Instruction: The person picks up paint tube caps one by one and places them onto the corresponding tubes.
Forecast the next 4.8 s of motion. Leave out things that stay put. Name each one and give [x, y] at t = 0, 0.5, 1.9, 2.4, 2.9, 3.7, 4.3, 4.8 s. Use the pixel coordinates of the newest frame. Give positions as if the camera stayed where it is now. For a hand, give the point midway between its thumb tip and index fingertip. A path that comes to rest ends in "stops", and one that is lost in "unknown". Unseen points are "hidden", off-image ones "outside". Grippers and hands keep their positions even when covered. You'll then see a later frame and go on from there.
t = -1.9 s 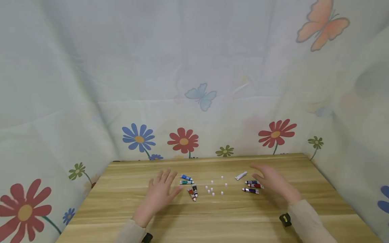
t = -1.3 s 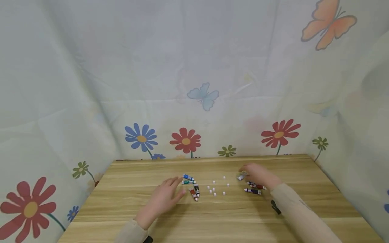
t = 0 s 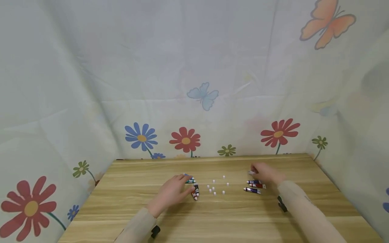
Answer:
white paint tube: [252, 173] [269, 170] [272, 167] [271, 167] [273, 153] [250, 155] [230, 156] [223, 158]
small white cap: [208, 186] [208, 186] [209, 185] hidden hidden [201, 155] [210, 154] [212, 158]
left hand: [190, 180] [197, 180] [207, 184] [204, 182] [198, 160] [198, 153] [205, 153] [207, 157]
right hand: [247, 172] [261, 165] [266, 162] [265, 162] [268, 150] [248, 153] [230, 154] [223, 157]

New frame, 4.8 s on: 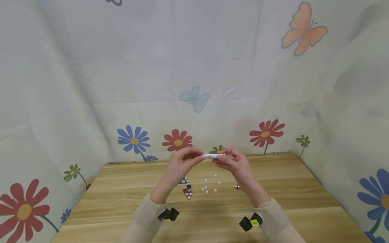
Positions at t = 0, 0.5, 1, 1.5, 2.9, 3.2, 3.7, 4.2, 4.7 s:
white paint tube: [215, 156] [212, 170] [208, 177] [208, 182] [207, 185] [206, 183] [206, 185] [206, 189] [206, 184]
small white cap: [204, 155] [202, 168] [202, 173] [201, 178] [200, 180] [199, 178] [201, 178] [202, 182] [200, 177]
left hand: [200, 155] [198, 166] [197, 171] [198, 176] stops
right hand: [215, 155] [211, 169] [208, 177] [207, 183] [205, 185] [205, 184] [203, 186] [203, 188] [204, 184]

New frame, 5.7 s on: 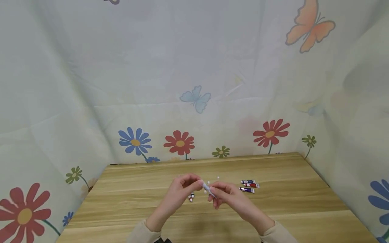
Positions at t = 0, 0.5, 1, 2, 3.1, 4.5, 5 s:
white paint tube: [209, 190] [206, 194] [203, 204] [203, 216] [200, 217] stops
small white cap: [203, 184] [203, 186] [201, 194] [203, 206] stops
left hand: [199, 180] [199, 181] [198, 187] [200, 201] [197, 202] [189, 193] [199, 188]
right hand: [205, 189] [203, 193] [200, 201] [201, 212] [200, 211] [240, 198] [250, 193]

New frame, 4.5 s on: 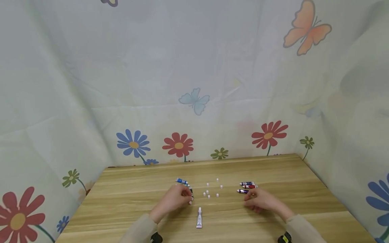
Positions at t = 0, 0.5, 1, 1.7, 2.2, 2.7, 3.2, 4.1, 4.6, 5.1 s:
purple paint tube: [244, 192] [244, 192] [245, 192] [244, 192] [244, 190] [244, 191] [243, 168] [228, 164] [219, 179] [213, 183]
small white cap: [205, 194] [205, 194] hidden hidden hidden [204, 194] [190, 166] [180, 162] [189, 177] [198, 181]
left hand: [188, 195] [198, 190] [204, 193] [204, 195] [204, 195] [202, 193] [189, 166] [178, 162] [187, 176] [195, 180]
right hand: [240, 200] [249, 195] [247, 189] [242, 190] [241, 191] [241, 190] [239, 169] [225, 166] [215, 181] [209, 184]

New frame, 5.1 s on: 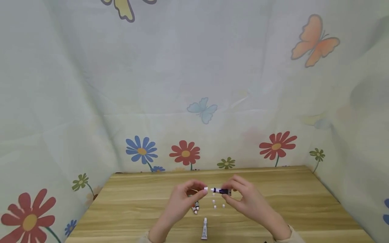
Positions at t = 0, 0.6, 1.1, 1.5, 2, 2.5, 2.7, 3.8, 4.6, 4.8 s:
purple paint tube: [221, 191] [218, 194] [216, 195] [217, 195] stops
small white cap: [206, 188] [206, 191] [205, 193] [205, 194] [204, 195] stops
left hand: [203, 187] [203, 189] [203, 193] stops
right hand: [217, 192] [214, 195] [213, 197] stops

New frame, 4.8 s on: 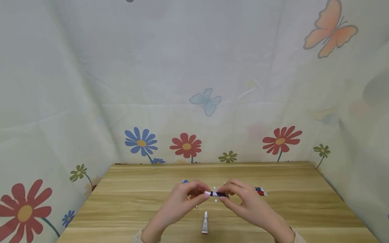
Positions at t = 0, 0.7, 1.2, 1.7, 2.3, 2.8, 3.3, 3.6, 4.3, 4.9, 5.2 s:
small white cap: [207, 193] [207, 192] [207, 191] [207, 191] [208, 192] [202, 186] [207, 188] [206, 186] [199, 189] [193, 189] [192, 188]
left hand: [205, 192] [205, 190] [205, 189] [206, 189] [207, 190] [201, 186] [206, 187] [205, 186] [198, 188] [192, 188] [191, 187]
right hand: [215, 196] [215, 192] [215, 189] [213, 192] [214, 190] [217, 187] [218, 184] [224, 180] outside unknown

